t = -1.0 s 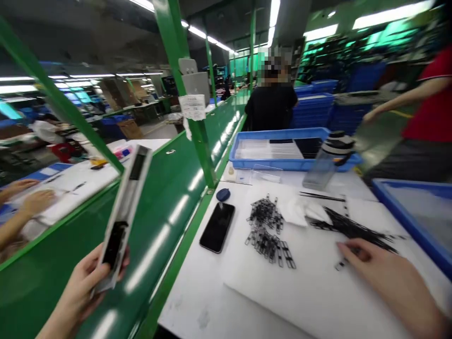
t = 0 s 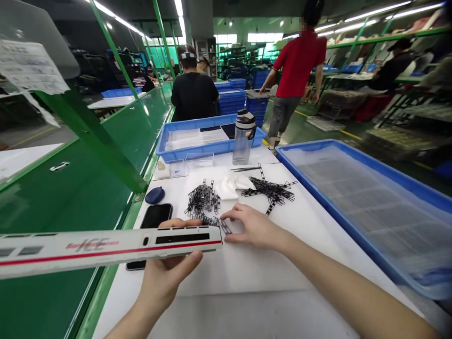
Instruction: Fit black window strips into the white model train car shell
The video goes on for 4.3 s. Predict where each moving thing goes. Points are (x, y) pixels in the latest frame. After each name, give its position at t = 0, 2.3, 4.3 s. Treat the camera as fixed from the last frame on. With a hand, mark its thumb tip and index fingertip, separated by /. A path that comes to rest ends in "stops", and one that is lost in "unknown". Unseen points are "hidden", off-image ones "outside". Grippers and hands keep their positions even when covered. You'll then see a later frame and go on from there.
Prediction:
white model train car shell: (106, 250) (249, 243) hidden
small black slotted window frame: (225, 226) (263, 199) (225, 253)
left hand: (198, 246)/(182, 226) (209, 250)/(210, 239) unknown
right hand: (227, 239)/(219, 221) (273, 197)/(276, 188) (234, 250)/(237, 257)

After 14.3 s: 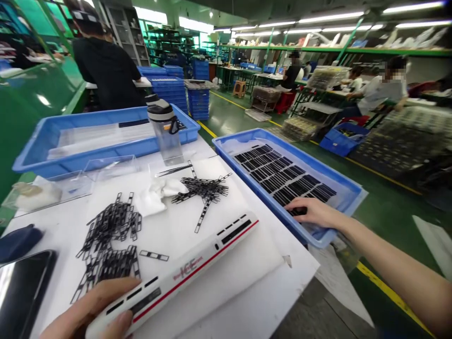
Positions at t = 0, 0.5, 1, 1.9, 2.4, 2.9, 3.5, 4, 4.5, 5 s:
white model train car shell: hidden (189, 264) (164, 284) (164, 284) (164, 284) (184, 270) (196, 276) (192, 280) (196, 269) (197, 266)
glossy black window strip: (299, 211) (292, 205) (151, 304) outside outside (129, 303) (137, 303) (133, 308) (146, 318) (152, 322)
right hand: (286, 216)/(284, 211) (294, 203)/(293, 200) (160, 278)/(160, 261) outside outside (137, 293)/(139, 278) (151, 290)/(140, 281) (141, 284)/(136, 278) (162, 304)/(165, 296) (168, 305)/(169, 301)

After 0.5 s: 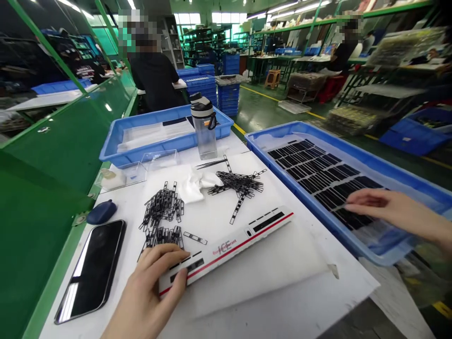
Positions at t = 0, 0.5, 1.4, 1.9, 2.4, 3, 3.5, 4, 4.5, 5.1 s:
white model train car shell: (226, 249) (210, 260) (210, 260) (210, 260) (223, 252) (234, 260) (230, 262) (234, 254) (235, 251) (240, 254)
glossy black window strip: (342, 207) (213, 269) (140, 333) (148, 318) (185, 267) (190, 269) (188, 272) (195, 284) (199, 288) (201, 291)
left hand: (186, 267)/(189, 257) (162, 298)/(171, 283) outside/(98, 293) (144, 329)/(98, 295) (165, 284)/(175, 266) (186, 299)/(181, 275) (190, 306)/(184, 284) (191, 306)/(186, 269) (192, 309)/(187, 274) (189, 294)/(188, 276)
right hand: (344, 205)/(343, 202) (218, 250)/(218, 236) (179, 325)/outside (175, 323)/(150, 316) (191, 261)/(192, 249) (199, 262)/(193, 252) (192, 255)/(189, 250) (207, 275)/(209, 270) (211, 278)/(212, 275) (212, 276)/(219, 268)

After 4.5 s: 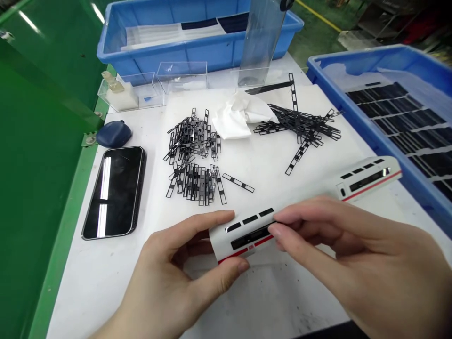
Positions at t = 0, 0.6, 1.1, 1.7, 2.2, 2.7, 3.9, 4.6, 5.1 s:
white model train car shell: (305, 202) (308, 207) (309, 209) outside (425, 189) (426, 180) (352, 157) (380, 154) (341, 137)
glossy black window strip: (253, 236) (256, 241) (257, 242) (332, 295) (306, 276) (288, 286) (265, 279) (279, 322) (268, 298)
left hand: (243, 257)/(237, 218) (239, 241)/(231, 219) (248, 246)/(235, 219) (289, 297)/(286, 262) (272, 286)/(267, 252) (273, 292)/(261, 241) (265, 283)/(259, 239) (264, 299)/(257, 253) (259, 289)/(243, 239)
right hand: (272, 229)/(276, 226) (275, 227)/(283, 218) (275, 230)/(299, 219) (325, 335)/(316, 281) (283, 288)/(285, 272) (280, 269)/(293, 262) (273, 263)/(267, 260) unknown

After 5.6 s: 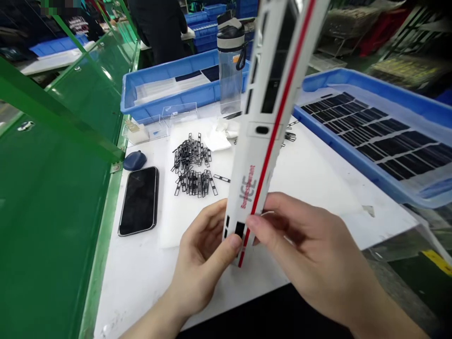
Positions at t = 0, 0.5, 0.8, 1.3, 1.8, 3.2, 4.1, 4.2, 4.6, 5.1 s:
white model train car shell: (260, 151) (237, 164) (227, 157) (208, 156) (195, 152) (179, 156) (183, 165) (183, 165) (183, 165) (232, 133)
glossy black window strip: (239, 232) (233, 255) (226, 253) (226, 241) (225, 233) (229, 228) (229, 242) (231, 243) (228, 246) (237, 223)
left hand: (241, 236)/(238, 202) (234, 235)/(240, 208) (229, 229)/(231, 204) (231, 228)/(224, 198) (228, 226)/(219, 198) (229, 230)/(211, 199) (219, 219)/(221, 199) (221, 220)/(223, 201) (223, 223)/(221, 203) (245, 250)/(219, 188)
right hand: (246, 220)/(237, 229) (246, 234)/(230, 239) (238, 244)/(222, 231) (231, 240)/(214, 202) (237, 251)/(214, 226) (238, 249)/(219, 234) (247, 261)/(215, 242) (243, 260)/(218, 243) (234, 255)/(228, 257) (230, 236)/(232, 238)

